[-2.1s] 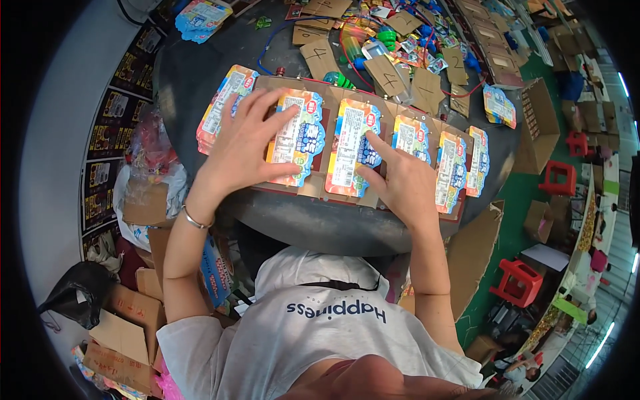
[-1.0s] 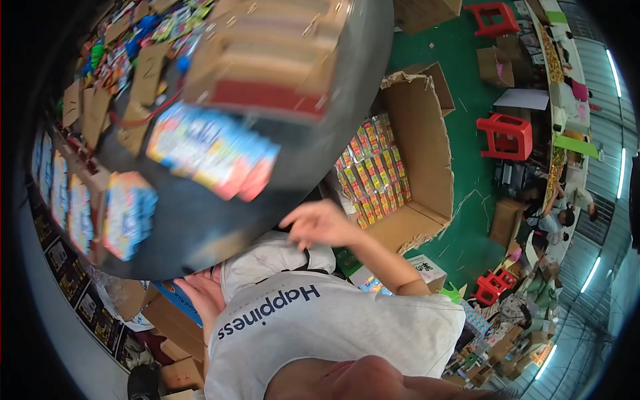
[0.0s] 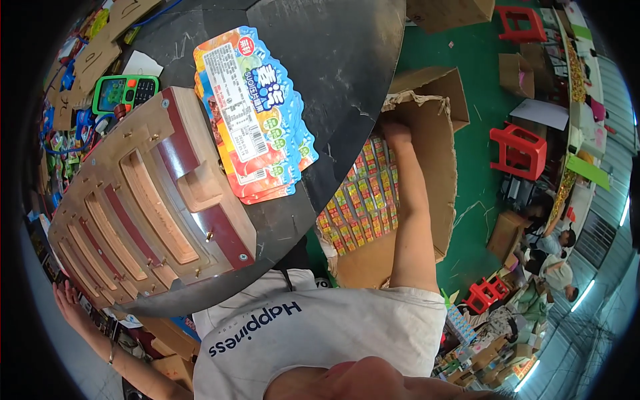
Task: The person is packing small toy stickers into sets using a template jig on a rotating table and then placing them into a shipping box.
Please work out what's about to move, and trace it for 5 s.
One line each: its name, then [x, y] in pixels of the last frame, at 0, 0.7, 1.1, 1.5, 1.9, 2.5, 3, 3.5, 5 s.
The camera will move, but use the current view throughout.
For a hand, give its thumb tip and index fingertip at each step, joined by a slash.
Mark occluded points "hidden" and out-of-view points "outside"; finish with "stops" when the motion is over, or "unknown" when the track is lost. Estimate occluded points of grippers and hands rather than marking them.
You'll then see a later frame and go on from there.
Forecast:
multicolored blister strip: hidden hidden [411, 178] [249, 331] [157, 222] [134, 233] stops
multicolored blister strip: hidden hidden hidden [247, 329] [107, 281] [125, 218] [105, 248] stops
multicolored blister strip: hidden hidden hidden hidden [114, 290] [103, 285] [99, 255] [91, 251] hidden
multicolored blister strip: hidden hidden hidden hidden [112, 293] [93, 285] [87, 266] [71, 264] hidden
colorful printed backing card: [252, 110] [252, 110] [252, 110] [252, 110] [252, 110] [252, 110] [252, 110] [252, 110] [265, 99]
left hand: [59, 291]/[57, 281] [65, 309]/[58, 287] [251, 377]/[254, 337] [273, 339]/[274, 316] [112, 290]/[117, 270] [102, 291]/[93, 260] [78, 264]/[87, 247] [83, 267]/[57, 255] [75, 291]/[41, 247]
right hand: [385, 127]/[383, 123] [391, 140]/[392, 139] [418, 181]/[422, 163] [273, 340]/[256, 304] [168, 203]/[178, 204] [117, 212]/[136, 210] [96, 259]/[114, 253] [103, 262]/[98, 248] [293, 118]/[317, 48]

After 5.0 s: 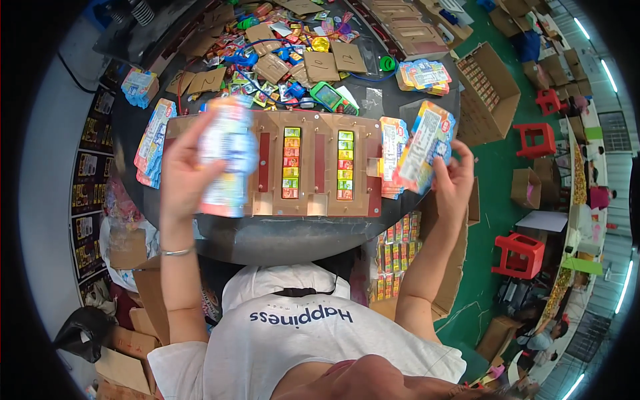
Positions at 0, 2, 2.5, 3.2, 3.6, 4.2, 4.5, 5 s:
round black rotating table: [285, 85] [285, 85] [285, 85] [288, 105] [288, 106] [278, 80] stops
colorful printed backing card: [227, 157] [287, 159] [287, 159] [287, 159] hidden hidden hidden hidden
colorful printed backing card: [426, 147] [351, 164] [351, 164] [351, 164] hidden hidden hidden hidden
colorful printed backing card: [155, 140] [190, 162] [188, 161] [188, 161] hidden hidden hidden hidden
colorful printed backing card: [394, 155] [234, 163] [234, 161] [234, 161] hidden hidden hidden hidden
multicolored blister strip: hidden hidden hidden hidden hidden [421, 243] [432, 224] [340, 206]
left hand: [230, 164]/[218, 112] [200, 182]/[189, 150] [197, 247]/[193, 206] [189, 235]/[197, 225] [137, 202]/[149, 199] [133, 165]/[136, 157] [372, 281]/[385, 241] [340, 220]/[342, 206]
right hand: [425, 158]/[437, 139] [255, 183]/[254, 145] [422, 120]/[466, 116] [348, 243]/[345, 232] [428, 224]/[430, 223] [421, 226]/[424, 224] [436, 216]/[435, 207] [348, 208]/[353, 214]

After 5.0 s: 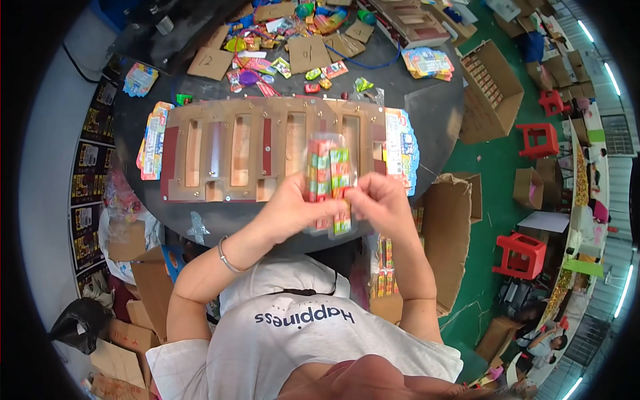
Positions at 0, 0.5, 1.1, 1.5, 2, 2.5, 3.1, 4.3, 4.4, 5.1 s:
multicolored blister strip: [340, 190] [346, 148] [346, 148] [346, 148] [346, 148] [346, 148] hidden hidden hidden hidden
multicolored blister strip: [323, 182] [305, 153] [289, 143] [289, 143] [289, 143] [289, 143] hidden hidden hidden hidden
multicolored blister strip: [318, 182] [276, 149] [245, 156] [241, 149] [236, 146] [236, 146] [236, 146] [236, 146] [236, 146] hidden
multicolored blister strip: [313, 182] [268, 148] [219, 157] [196, 145] [190, 149] [190, 149] [190, 149] [190, 149] [190, 149] hidden
colorful printed backing card: [154, 140] [154, 140] [154, 140] [154, 140] [162, 138] [149, 139] [295, 141] [267, 144] stops
colorful printed backing card: [401, 150] [401, 150] [401, 150] [401, 150] [401, 150] [400, 142] [350, 147] [327, 152] stops
colorful printed backing card: hidden hidden hidden hidden hidden hidden [152, 132] [126, 141] [130, 147] [146, 141]
colorful printed backing card: hidden hidden hidden hidden hidden hidden [396, 140] [375, 143] [326, 148] [183, 136]
left hand: [340, 205]/[341, 190] [298, 165]/[302, 152] [243, 169]/[245, 152] [203, 142]/[193, 151] [162, 135]/[148, 127] [148, 135]/[135, 120] [303, 154]/[294, 107] [146, 142]/[144, 116] [157, 145]/[153, 118] [197, 180]/[191, 131]
right hand: [347, 192]/[352, 199] [327, 152]/[336, 153] [271, 151]/[283, 158] [261, 143]/[273, 143] [418, 138]/[434, 118] [409, 154]/[425, 138] [358, 178]/[365, 132] [404, 159]/[419, 129] [368, 158]/[384, 120] [266, 166]/[265, 119]

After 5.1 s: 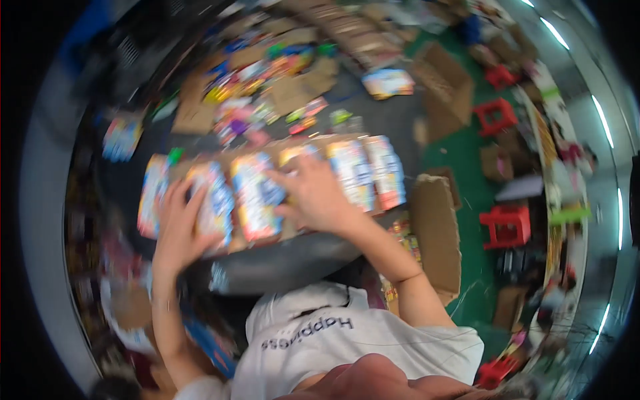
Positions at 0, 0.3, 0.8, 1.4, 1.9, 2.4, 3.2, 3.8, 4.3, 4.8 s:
round black rotating table: [260, 115] [257, 113] [279, 107] [272, 106] [267, 118] stops
colorful printed backing card: [211, 205] [324, 205] [324, 205] hidden hidden hidden hidden hidden hidden hidden
colorful printed backing card: [257, 195] [330, 201] [330, 201] hidden hidden hidden hidden hidden hidden hidden
multicolored blister strip: hidden hidden hidden hidden hidden [392, 227] [388, 228] [430, 238] [363, 194] [354, 173]
multicolored blister strip: hidden hidden hidden hidden hidden hidden hidden [422, 238] [331, 213] [317, 199]
multicolored blister strip: hidden hidden hidden hidden hidden hidden hidden hidden [317, 215] [295, 205]
multicolored blister strip: hidden hidden hidden hidden hidden hidden hidden hidden [316, 222] [289, 209]
left hand: [218, 234]/[204, 188] [213, 329]/[217, 316] [191, 264]/[203, 253] [187, 204]/[200, 191] [127, 174]/[125, 148] [384, 284]/[370, 276] [389, 280]/[370, 263] [426, 259]/[421, 231] [340, 219]/[338, 207] [316, 217]/[312, 197]
right hand: [287, 208]/[279, 167] [416, 135]/[440, 130] [399, 176]/[397, 178] [391, 192]/[388, 189] [368, 228]/[365, 222] [394, 223]/[396, 221] [386, 225]/[388, 220] [426, 234]/[419, 219] [366, 184]/[369, 190] [361, 167]/[370, 168]

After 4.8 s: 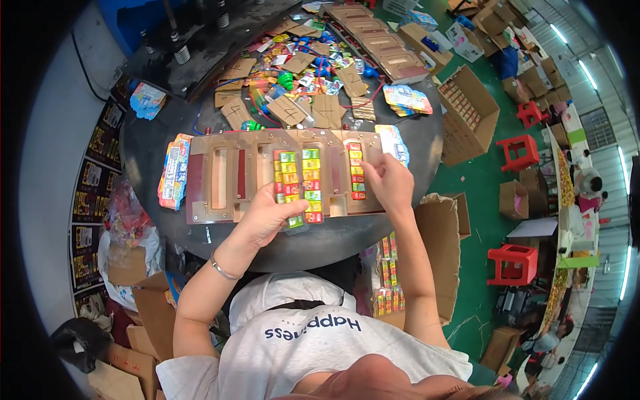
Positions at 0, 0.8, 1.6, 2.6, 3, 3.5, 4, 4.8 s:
multicolored blister strip: [312, 186] [313, 172] [315, 172] [315, 172] hidden hidden hidden hidden
multicolored blister strip: [291, 188] [273, 192] [266, 172] stops
multicolored blister strip: [280, 186] [245, 190] [222, 172] stops
colorful printed backing card: [175, 171] [175, 171] [175, 171] [148, 158] [319, 170] stops
colorful printed backing card: [393, 150] [393, 150] [393, 150] [395, 153] [363, 173] stops
colorful printed backing card: hidden hidden hidden [188, 163] [188, 163] [188, 163] [188, 163] [170, 171]
left hand: [306, 202]/[308, 183] [270, 205]/[267, 184] [233, 185]/[216, 156] [154, 152]/[142, 136] [324, 171]/[314, 141] [324, 207]/[316, 158] [326, 205]/[327, 156] [170, 159]/[162, 152]
right hand: [364, 167]/[373, 170] [312, 179]/[322, 187] [331, 161]/[342, 165] [401, 157]/[414, 146] [378, 173]/[377, 157] [360, 198]/[368, 160] [362, 196]/[368, 159] [395, 166]/[410, 148]

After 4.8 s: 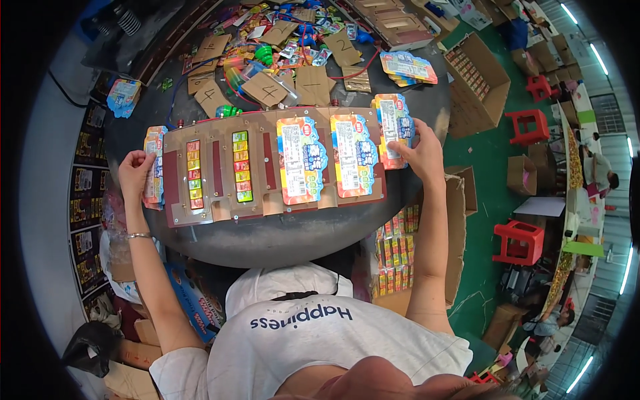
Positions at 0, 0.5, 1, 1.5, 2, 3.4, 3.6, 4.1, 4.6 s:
colorful printed backing card: [154, 166] [160, 163] [221, 169] [217, 171] [212, 169] hidden hidden hidden hidden
colorful printed backing card: [395, 130] [359, 153] [255, 162] [255, 164] [255, 164] hidden hidden hidden hidden
multicolored blister strip: hidden hidden hidden hidden hidden hidden [388, 215] [394, 221] [402, 251]
left hand: [150, 155]/[142, 149] [147, 156]/[137, 148] [201, 161]/[189, 141] [209, 213]/[192, 152] [232, 271]/[231, 262] [107, 160]/[108, 150] [262, 281]/[251, 264] [352, 281]/[342, 259] [402, 271]/[406, 242]
right hand: [394, 144]/[411, 123] [372, 158]/[382, 126] [260, 190]/[264, 152] [281, 196]/[267, 156] [450, 127]/[441, 127] [403, 220]/[397, 221] [389, 215]/[394, 214] [392, 217]/[394, 216] [398, 262]/[394, 239]

